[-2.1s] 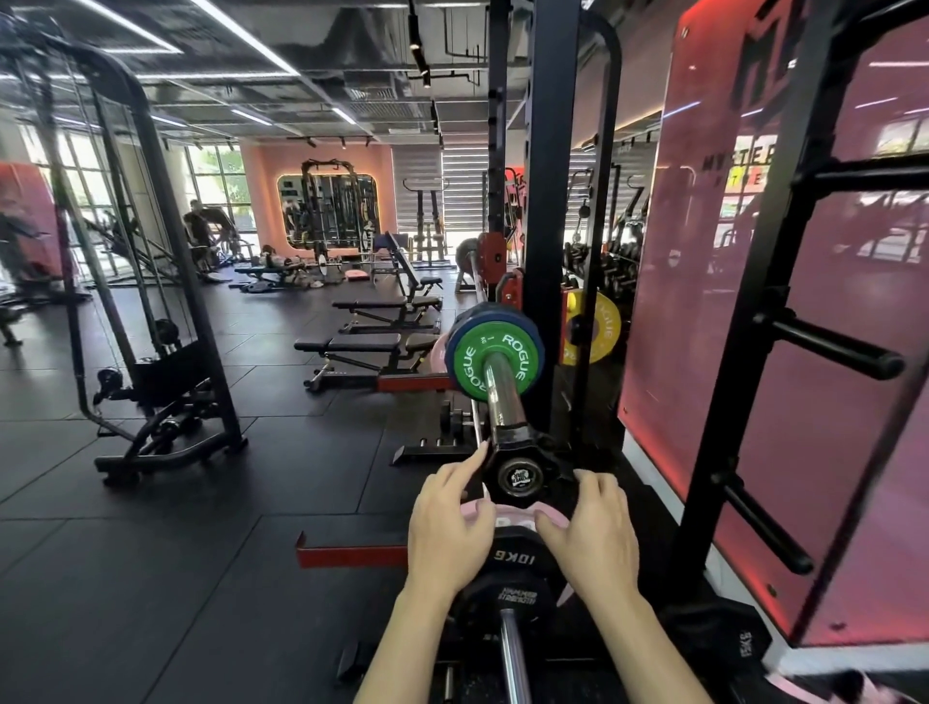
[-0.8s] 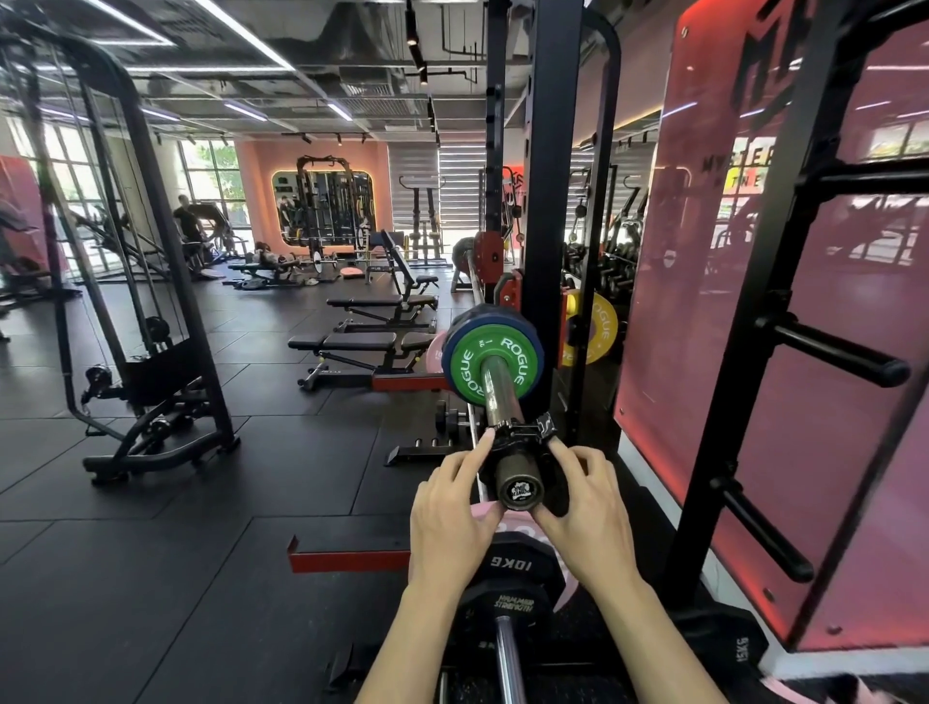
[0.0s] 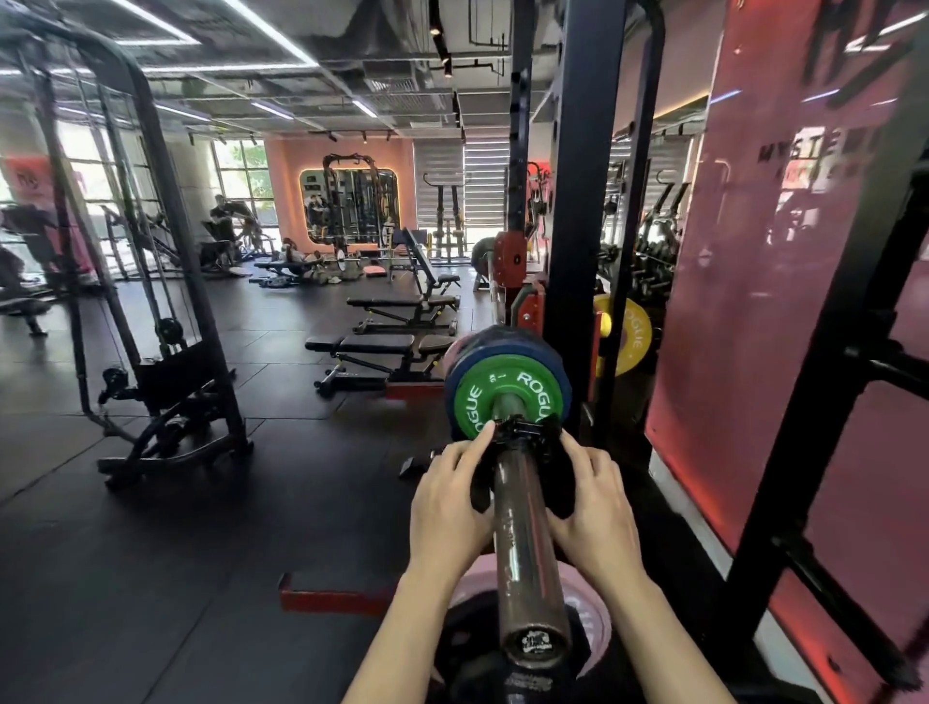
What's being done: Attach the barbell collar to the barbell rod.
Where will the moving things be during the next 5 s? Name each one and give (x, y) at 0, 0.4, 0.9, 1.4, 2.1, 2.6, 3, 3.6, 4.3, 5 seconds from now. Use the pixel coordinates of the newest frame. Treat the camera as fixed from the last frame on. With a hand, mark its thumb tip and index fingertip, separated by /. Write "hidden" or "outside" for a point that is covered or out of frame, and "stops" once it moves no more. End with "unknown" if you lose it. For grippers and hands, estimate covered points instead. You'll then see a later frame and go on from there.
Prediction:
black barbell collar: (523, 453) (517, 420) (517, 418) (515, 413) (516, 418) (515, 417) (515, 417) (513, 416) (506, 412) (506, 412)
left hand: (497, 494)/(487, 422) (498, 452)/(486, 395) (490, 454)/(488, 393) (484, 455)/(492, 390) (492, 442)/(496, 374) (498, 423)/(499, 374) (501, 433)/(493, 386) (501, 460)/(487, 399) (519, 642)/(488, 536) outside
right hand: (530, 497)/(563, 430) (521, 453)/(549, 399) (530, 436)/(545, 387) (516, 429)/(517, 371) (523, 440)/(537, 394) (523, 441)/(529, 385) (521, 442)/(528, 387) (526, 465)/(545, 408) (567, 640)/(596, 540) outside

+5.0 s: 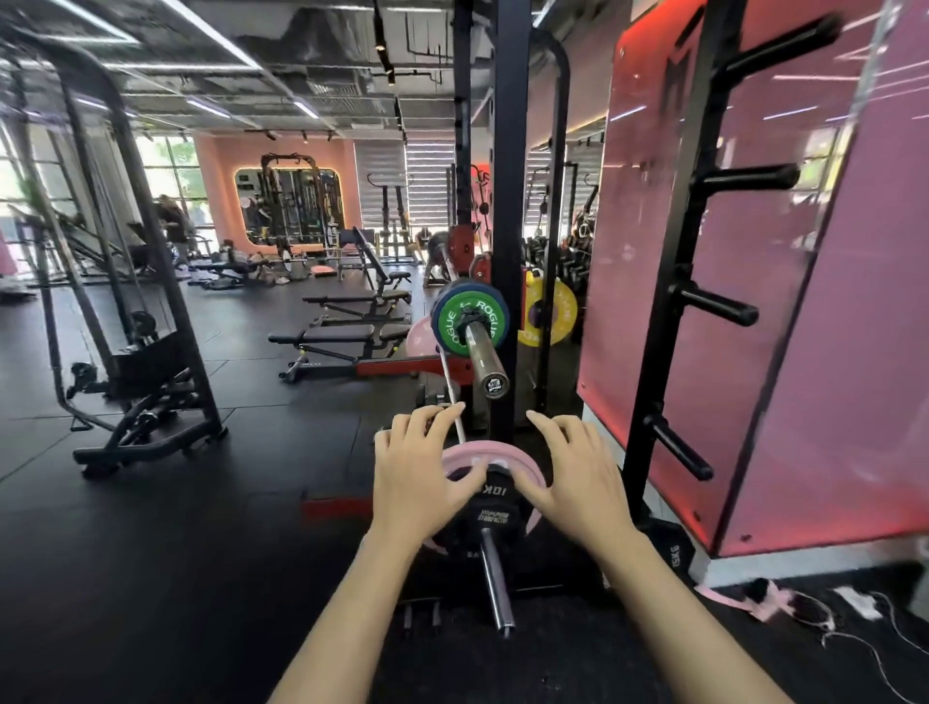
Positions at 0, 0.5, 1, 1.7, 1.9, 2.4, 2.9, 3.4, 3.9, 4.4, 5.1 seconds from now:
left hand: (482, 455)/(460, 405) (489, 515)/(456, 456) (275, 522)/(243, 463) outside (69, 437)/(41, 408) (108, 359)/(87, 341) (125, 316)/(114, 305) (199, 286)/(193, 280) (215, 269)/(210, 264) (253, 257)/(250, 253) (305, 248)/(303, 245)
right hand: (514, 463)/(534, 414) (521, 529)/(537, 469) (321, 525)/(351, 456) (59, 479)/(94, 424) (118, 425)/(145, 386) (145, 350)/(162, 327) (153, 313)/(170, 298) (213, 288)/(225, 278) (230, 274)/(242, 267) (266, 258)/(276, 252) (314, 250)/(321, 245)

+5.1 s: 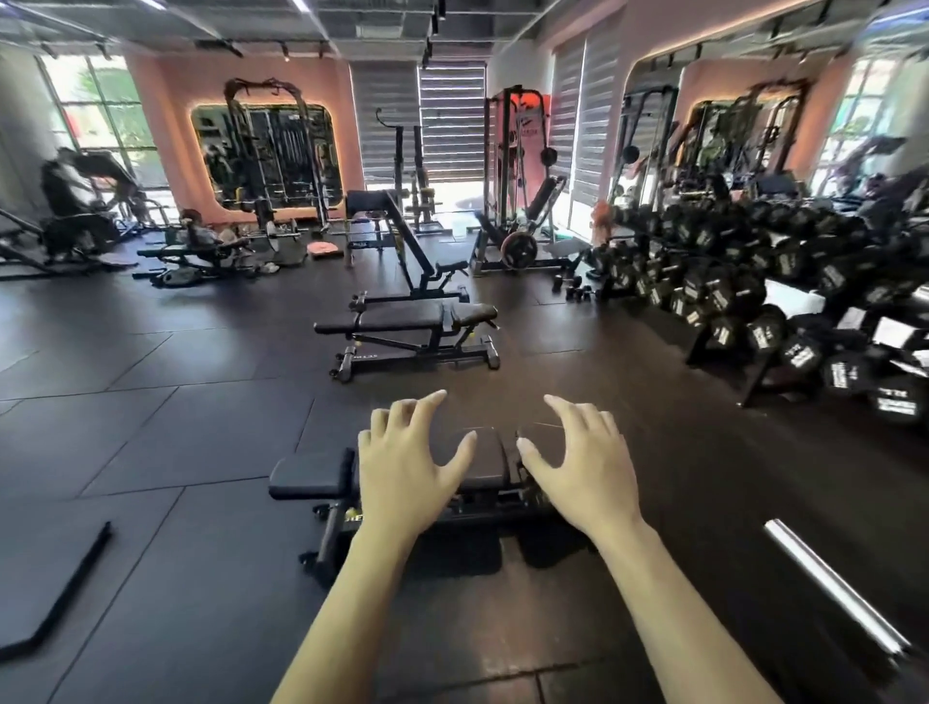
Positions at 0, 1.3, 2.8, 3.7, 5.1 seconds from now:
left hand: (475, 425)/(447, 388) (711, 276)/(703, 264) outside outside outside
right hand: (525, 431)/(549, 389) (736, 287)/(761, 278) outside outside outside

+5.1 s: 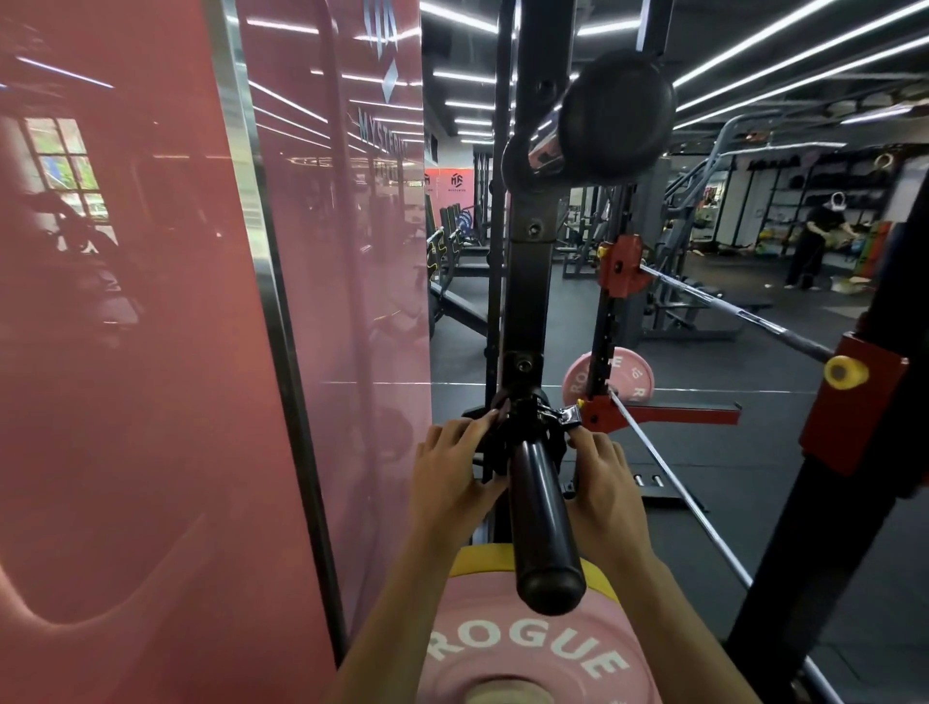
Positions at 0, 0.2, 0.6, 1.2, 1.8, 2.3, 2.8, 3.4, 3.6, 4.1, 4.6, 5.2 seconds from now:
black barbell collar: (525, 433) (531, 456) (558, 565) outside hidden hidden hidden hidden hidden hidden outside outside
left hand: (509, 463)/(492, 415) (502, 489)/(492, 431) (515, 598)/(493, 515) outside unknown
right hand: (532, 484)/(560, 434) (540, 504)/(565, 453) (551, 614)/(594, 530) outside unknown

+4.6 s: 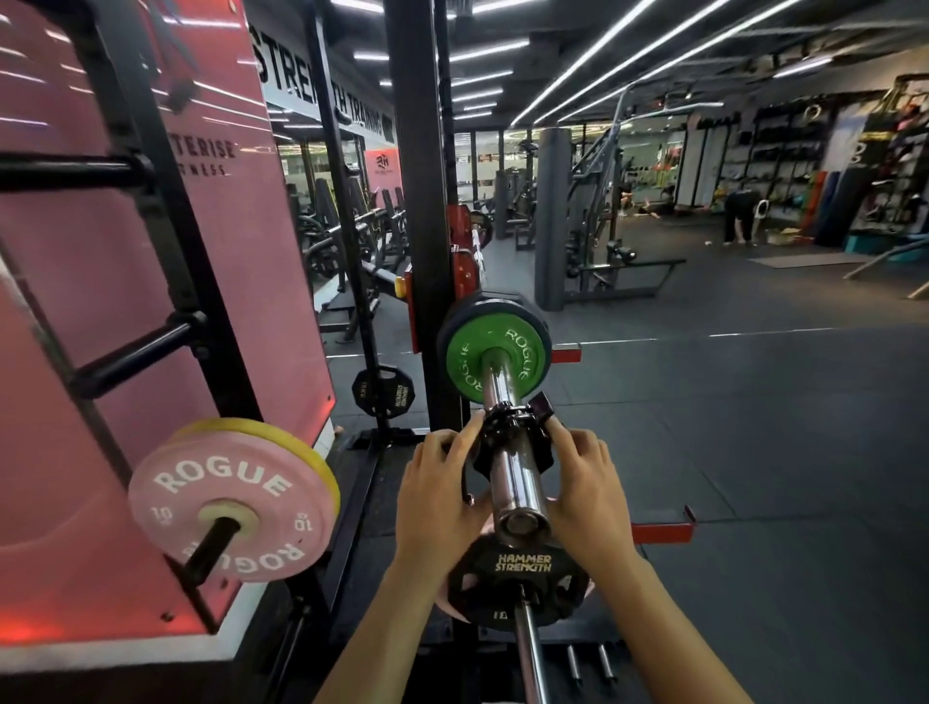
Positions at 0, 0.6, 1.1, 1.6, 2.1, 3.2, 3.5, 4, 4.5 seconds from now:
black barbell collar: (511, 437) (499, 374) (499, 358) stops
left hand: (504, 481)/(475, 409) (492, 407)/(473, 349) (485, 389)/(473, 337) (485, 387)/(481, 339) (476, 394)/(474, 340) (490, 356)/(483, 333) (492, 373)/(474, 342) (493, 380)/(474, 342) (481, 392)/(465, 347)
right hand: (524, 486)/(546, 407) (500, 403)/(526, 354) (504, 384)/(521, 352) (501, 376)/(518, 327) (493, 382)/(495, 327) (498, 383)/(512, 340) (501, 386)/(510, 339) (500, 386)/(508, 341) (508, 400)/(522, 350)

